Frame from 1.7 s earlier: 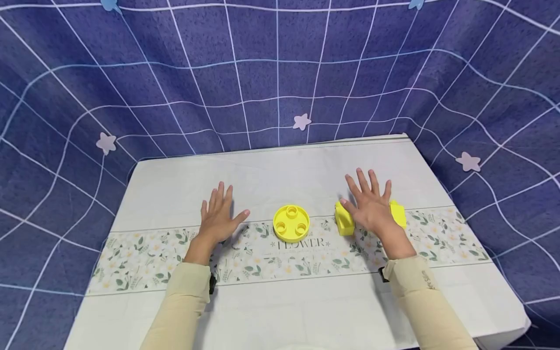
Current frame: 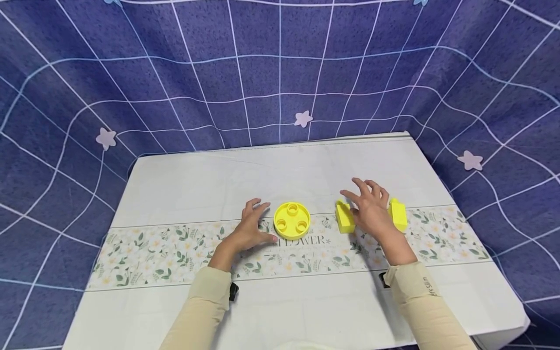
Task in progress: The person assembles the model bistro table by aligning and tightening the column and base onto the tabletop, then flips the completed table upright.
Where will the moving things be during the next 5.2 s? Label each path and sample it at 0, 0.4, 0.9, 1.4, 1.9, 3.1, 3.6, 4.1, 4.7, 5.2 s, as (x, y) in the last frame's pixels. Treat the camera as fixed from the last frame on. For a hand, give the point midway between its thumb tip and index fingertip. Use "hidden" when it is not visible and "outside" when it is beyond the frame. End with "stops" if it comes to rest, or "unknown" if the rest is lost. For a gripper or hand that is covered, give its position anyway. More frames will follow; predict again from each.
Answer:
yellow block-shaped leg: (345, 218) (345, 218) (345, 218) (345, 218) (345, 218) (341, 223) (336, 216) (332, 209) (326, 207) (318, 210)
left hand: (268, 220) (273, 221) (277, 220) (283, 219) stops
right hand: (342, 200) (342, 204) (344, 204) (345, 205) (344, 207) (339, 219) (333, 215) (325, 210) (317, 208) (311, 211)

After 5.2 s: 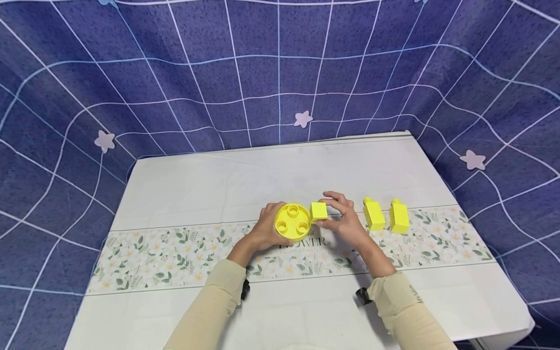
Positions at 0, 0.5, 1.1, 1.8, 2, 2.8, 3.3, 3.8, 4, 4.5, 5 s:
yellow block-shaped leg: (318, 212) (308, 216) (305, 220) (303, 220) (301, 217) (299, 216) (304, 214) (306, 215) (306, 217) (309, 222) (305, 223)
right hand: (312, 213) (302, 216) (299, 218) (297, 222) (296, 224) (292, 212) (299, 210) (299, 212) (300, 216) (300, 216) (296, 223)

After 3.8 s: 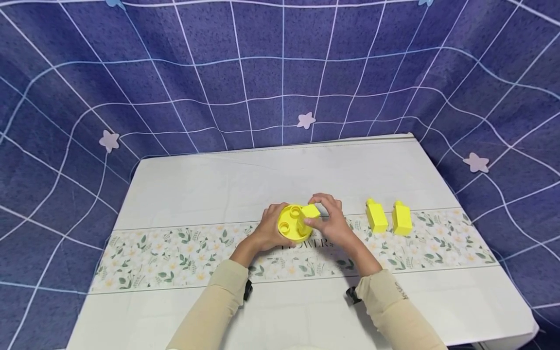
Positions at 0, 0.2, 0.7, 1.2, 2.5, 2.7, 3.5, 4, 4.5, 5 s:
yellow block-shaped leg: (309, 216) (309, 218) (312, 223) (307, 224) (299, 220) (299, 221) (306, 216) (306, 218) stops
right hand: (301, 213) (302, 216) (303, 217) (299, 224) (289, 217) (290, 216) (298, 214) (298, 212) (301, 213) (303, 218)

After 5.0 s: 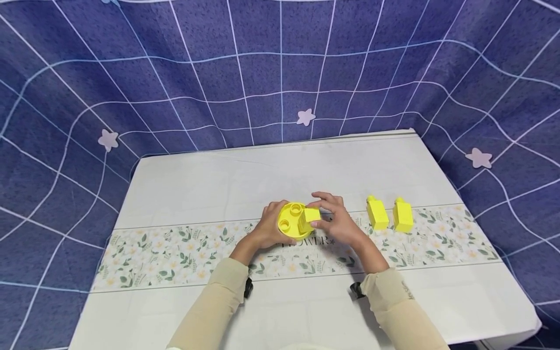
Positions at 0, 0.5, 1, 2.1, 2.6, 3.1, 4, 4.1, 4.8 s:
yellow block-shaped leg: (310, 219) (310, 222) (310, 223) (310, 224) (309, 224) (304, 229) (301, 228) (301, 228) (297, 226)
right hand: (303, 216) (303, 218) (302, 221) (332, 210) (340, 209) (352, 207) (373, 202) (374, 202) (377, 202)

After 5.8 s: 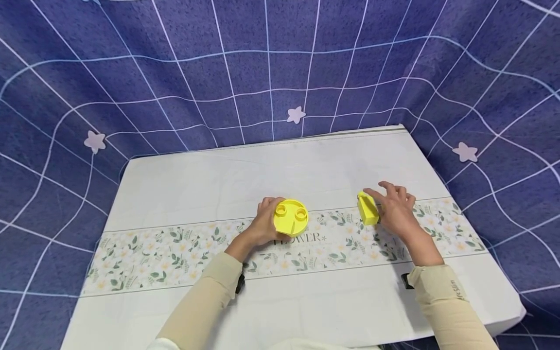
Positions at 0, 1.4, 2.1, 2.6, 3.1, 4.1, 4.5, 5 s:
yellow block-shaped leg: (367, 208) (357, 210) (337, 201) (324, 200) (314, 199) (300, 205) (299, 203) (296, 202)
right hand: (368, 199) (350, 210) (331, 200) (319, 200) (310, 198) (296, 203) (294, 207) (287, 195)

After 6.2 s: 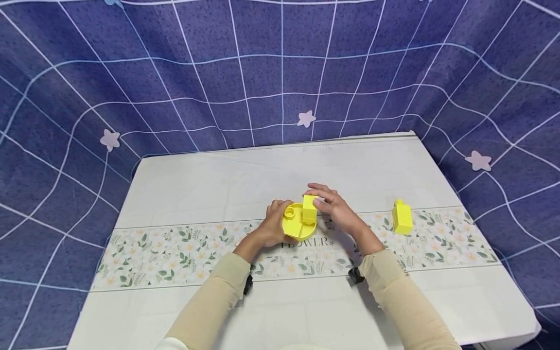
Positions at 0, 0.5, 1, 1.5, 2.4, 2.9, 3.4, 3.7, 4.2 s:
right hand: (303, 197) (305, 195) (306, 197) (311, 201) (308, 210) (303, 212) (308, 213) (303, 216) (300, 211)

